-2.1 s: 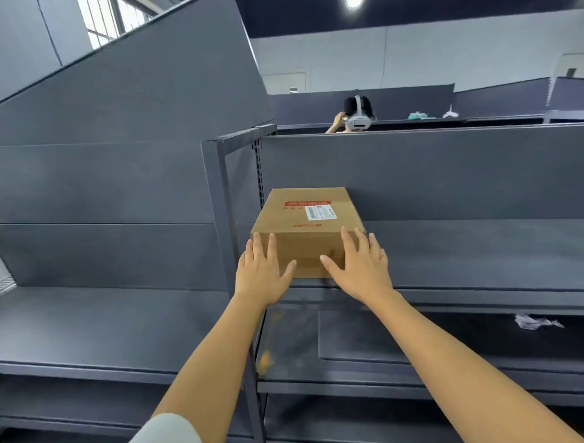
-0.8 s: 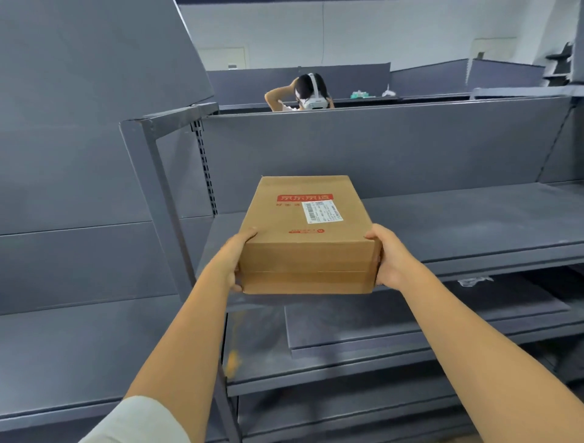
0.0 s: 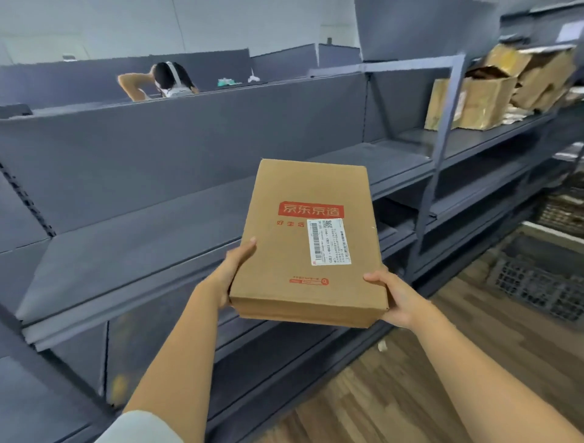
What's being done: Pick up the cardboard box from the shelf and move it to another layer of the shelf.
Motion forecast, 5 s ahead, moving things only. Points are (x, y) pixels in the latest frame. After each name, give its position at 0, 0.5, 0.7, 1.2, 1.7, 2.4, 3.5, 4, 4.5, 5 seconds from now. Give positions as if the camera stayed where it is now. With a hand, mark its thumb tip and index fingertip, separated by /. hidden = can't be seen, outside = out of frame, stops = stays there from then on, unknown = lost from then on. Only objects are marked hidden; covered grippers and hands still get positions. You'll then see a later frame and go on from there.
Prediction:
large flat cardboard box with red logo: (310, 241) (521, 269) (557, 299) (560, 282) outside outside (554, 125) (512, 102) (512, 93) (484, 86)
left hand: (258, 237)/(267, 253) (460, 268)/(445, 263) (485, 295)/(469, 285) (499, 267)/(491, 265) (544, 251)/(538, 251) outside (524, 136)/(513, 135) (499, 117)/(480, 120) (499, 114)/(480, 114) (469, 102)/(455, 103)
right hand: (359, 278)/(356, 266) outside/(575, 313) outside outside outside outside outside/(572, 144) (523, 111)/(508, 119) (519, 105)/(505, 108) (491, 96)/(479, 101)

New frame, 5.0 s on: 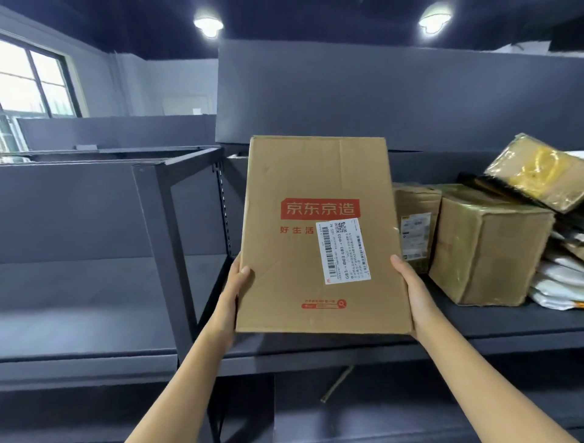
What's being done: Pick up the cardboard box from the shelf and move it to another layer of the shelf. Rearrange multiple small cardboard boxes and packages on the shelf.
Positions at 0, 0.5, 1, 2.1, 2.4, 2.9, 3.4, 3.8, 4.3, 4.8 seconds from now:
large flat cardboard box with red logo: (322, 236) (314, 239) (308, 243) (287, 257) (295, 260) (304, 257) stops
narrow cardboard box with green and blue print: (416, 228) (416, 228) (416, 228) (416, 228) (416, 228) (416, 228) (398, 230) (395, 221) (358, 176) (303, 185)

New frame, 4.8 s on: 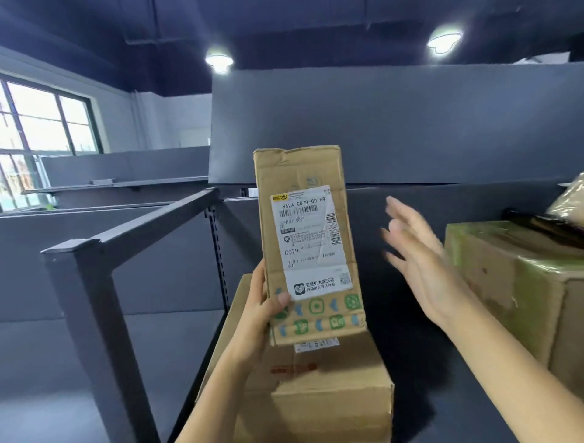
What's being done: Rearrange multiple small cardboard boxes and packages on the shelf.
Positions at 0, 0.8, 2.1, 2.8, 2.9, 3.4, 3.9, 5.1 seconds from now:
narrow cardboard box with green and blue print: (307, 245) (304, 247) (251, 281) (259, 275) stops
large white bubble mailer: outside outside outside outside outside outside outside (398, 240)
left hand: (304, 303)/(287, 260) (287, 295)/(272, 257) (213, 260)/(242, 269) (324, 265)/(302, 232) (373, 270)/(352, 234) (502, 283)/(491, 255) (508, 289)/(505, 264) (366, 256)/(376, 243)
right hand: (386, 225)/(385, 195) (357, 298)/(332, 269) (242, 282)/(280, 251) (301, 278)/(339, 227) (341, 278)/(377, 230) (547, 245)/(566, 215) outside (507, 296)/(470, 271)

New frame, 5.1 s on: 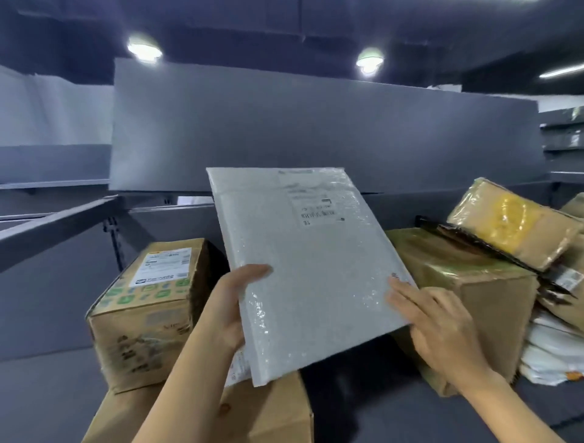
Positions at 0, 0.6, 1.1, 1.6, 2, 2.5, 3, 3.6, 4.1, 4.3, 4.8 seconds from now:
narrow cardboard box with green and blue print: (151, 311) (151, 311) (151, 311) (151, 311) (133, 283) (161, 286) (161, 297) (150, 304) stops
large white bubble mailer: (306, 265) (312, 238) (362, 220) (325, 251) (305, 270) (244, 353) (225, 347) (272, 299) stops
small cardboard box with yellow tape: (513, 223) (513, 223) (513, 223) (513, 223) (513, 223) (513, 223) (513, 223) (513, 223) (513, 223) (513, 223) (532, 221)
left hand: (282, 278)/(293, 262) (244, 290)/(270, 260) (212, 260)/(214, 234) (205, 311)/(125, 268) (176, 295)/(65, 261) (193, 298)/(89, 251) (195, 306)/(109, 274) (308, 304)/(295, 284) (497, 297)/(474, 273) (485, 250)/(463, 230) (516, 195)/(483, 203)
right hand: (418, 306)/(385, 284) (420, 358)/(379, 297) (404, 294)/(393, 271) (366, 302)/(359, 281) (353, 311)/(345, 292) (285, 351)/(291, 319) (266, 350)/(272, 319) (309, 318)/(315, 288) (570, 304)/(583, 273) outside (581, 203)/(537, 233)

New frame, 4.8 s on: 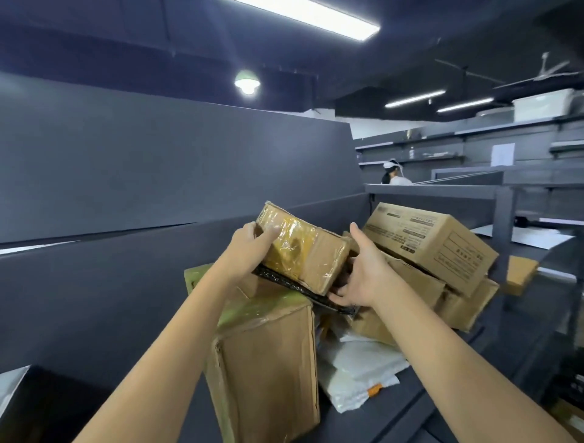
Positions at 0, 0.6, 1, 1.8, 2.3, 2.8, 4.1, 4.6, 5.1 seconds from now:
small cardboard box with yellow tape: (301, 248) (263, 183) (136, 214) outside outside outside outside stops
black bubble mailer with orange sticker: (303, 290) (303, 290) (303, 290) (303, 290) (303, 290) (303, 290) (303, 290) (303, 290) (274, 253)
left hand: (282, 222)/(271, 229) (214, 229)/(219, 225) (74, 281)/(88, 246) outside outside outside outside (183, 327)/(193, 284) (191, 296)/(201, 288)
right hand: (344, 222)/(324, 254) (303, 260)/(319, 209) (227, 252)/(227, 223) (115, 301)/(131, 260) (74, 284)/(104, 242) outside outside/(39, 363) (267, 288)/(269, 258) (324, 270)/(306, 250)

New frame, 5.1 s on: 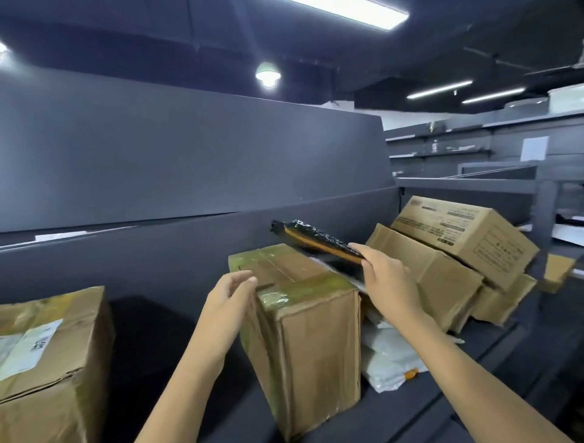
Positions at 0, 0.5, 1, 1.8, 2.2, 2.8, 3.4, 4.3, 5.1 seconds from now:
black bubble mailer with orange sticker: (318, 241) (246, 240) (234, 246) (151, 204) (86, 241) outside outside outside outside
cardboard box with green tape: (297, 333) (297, 333) (297, 333) (297, 333) (297, 333) (297, 333) (297, 333) (286, 333) (240, 249)
left hand: (254, 276)/(260, 270) (189, 273)/(196, 251) (146, 264)/(133, 253) (52, 242)/(57, 230) outside outside outside (253, 311)/(254, 312) (175, 310)/(192, 304)
right hand: (368, 258)/(350, 239) (328, 287)/(318, 234) (309, 245)/(308, 223) (252, 250)/(249, 233) (197, 259)/(185, 250) outside/(22, 292) (31, 299)/(32, 285) (296, 280)/(293, 281) (190, 359)/(192, 272)

